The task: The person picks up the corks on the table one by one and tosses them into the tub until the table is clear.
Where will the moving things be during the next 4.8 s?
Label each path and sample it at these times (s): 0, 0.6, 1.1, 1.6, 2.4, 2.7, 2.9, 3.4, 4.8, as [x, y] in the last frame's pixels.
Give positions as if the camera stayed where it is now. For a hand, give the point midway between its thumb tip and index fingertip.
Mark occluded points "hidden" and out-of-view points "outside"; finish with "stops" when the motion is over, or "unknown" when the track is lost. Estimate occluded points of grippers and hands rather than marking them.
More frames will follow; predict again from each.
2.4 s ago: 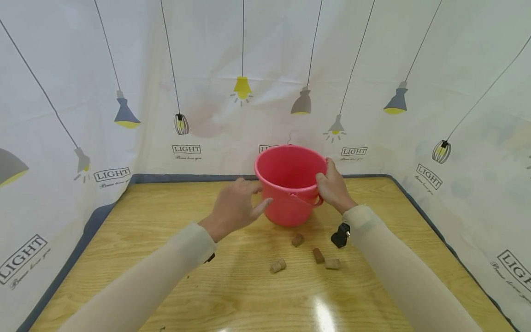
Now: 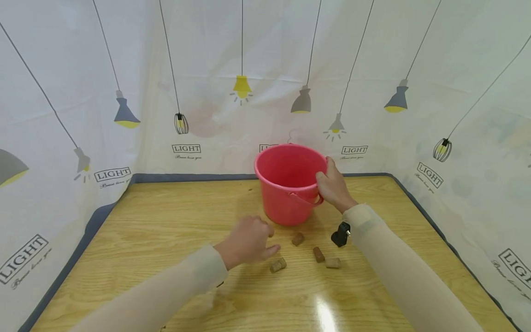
light tan cork: [278, 266] [278, 266] [281, 263] [281, 263] [279, 258] [277, 252] [275, 246] [275, 233] [280, 194]
left hand: [272, 243] [276, 254] [277, 258] [275, 259] [274, 257] [277, 250] [278, 245] [278, 234] [281, 196]

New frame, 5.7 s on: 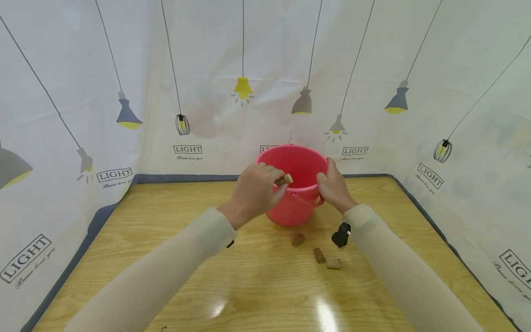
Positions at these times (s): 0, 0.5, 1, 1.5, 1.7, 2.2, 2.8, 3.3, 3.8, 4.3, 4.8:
left hand: [286, 183] [289, 177] [293, 175] [292, 177] [289, 178] [286, 178] [280, 168] [274, 160] [270, 155] [267, 154] [267, 158]

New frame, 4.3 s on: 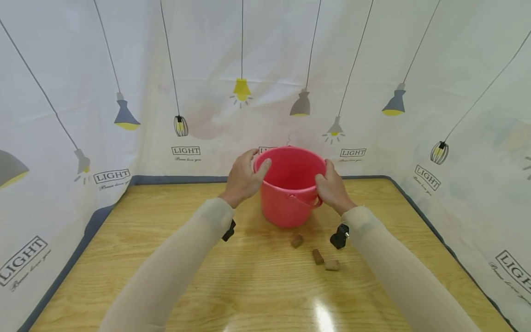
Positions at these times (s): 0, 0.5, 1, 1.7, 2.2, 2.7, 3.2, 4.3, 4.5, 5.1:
right hand: [320, 165] [321, 165] [321, 164] [320, 164] [318, 163] [318, 165] [324, 167] [326, 184] [325, 189] [326, 202]

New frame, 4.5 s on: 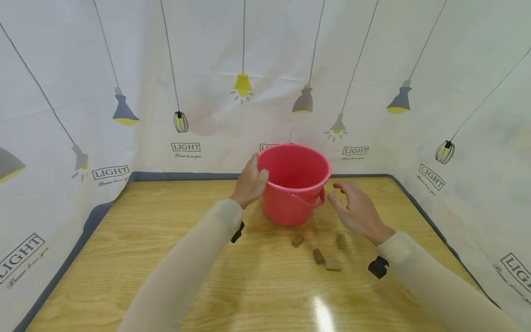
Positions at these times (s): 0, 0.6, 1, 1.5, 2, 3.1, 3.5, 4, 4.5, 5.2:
pale beige cork: [341, 242] [341, 242] [341, 242] [341, 242] [341, 241] [337, 231] [336, 214] [335, 194] [333, 179] [319, 169]
right hand: [327, 188] [328, 202] [332, 215] [336, 228] [338, 238] [335, 230] [333, 217] [331, 194] [330, 182] [317, 173]

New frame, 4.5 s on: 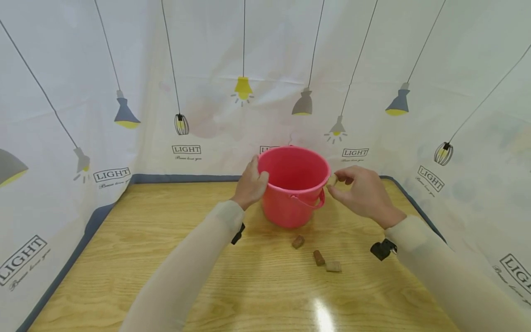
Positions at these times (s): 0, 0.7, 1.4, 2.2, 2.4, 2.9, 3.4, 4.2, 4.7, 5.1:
pale beige cork: [333, 181] [318, 170] [307, 170] hidden hidden hidden hidden hidden hidden hidden
right hand: [329, 183] [316, 175] [306, 172] [310, 170] [312, 173] [316, 182] [317, 192] [317, 216] [318, 230] [317, 238]

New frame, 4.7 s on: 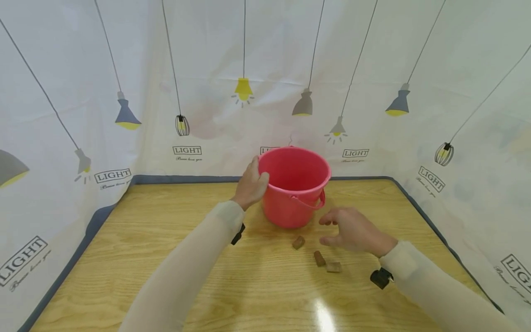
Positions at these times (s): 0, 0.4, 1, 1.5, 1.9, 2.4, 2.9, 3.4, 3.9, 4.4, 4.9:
dark brown cork: [319, 259] [319, 259] [319, 259] [318, 257] [319, 257] [317, 252] [316, 242] [314, 230] [315, 213] [315, 194] [313, 176]
right hand: [318, 230] [318, 239] [316, 247] [317, 252] [317, 252] [317, 249] [315, 241] [312, 232] [312, 214] [313, 196] [311, 179]

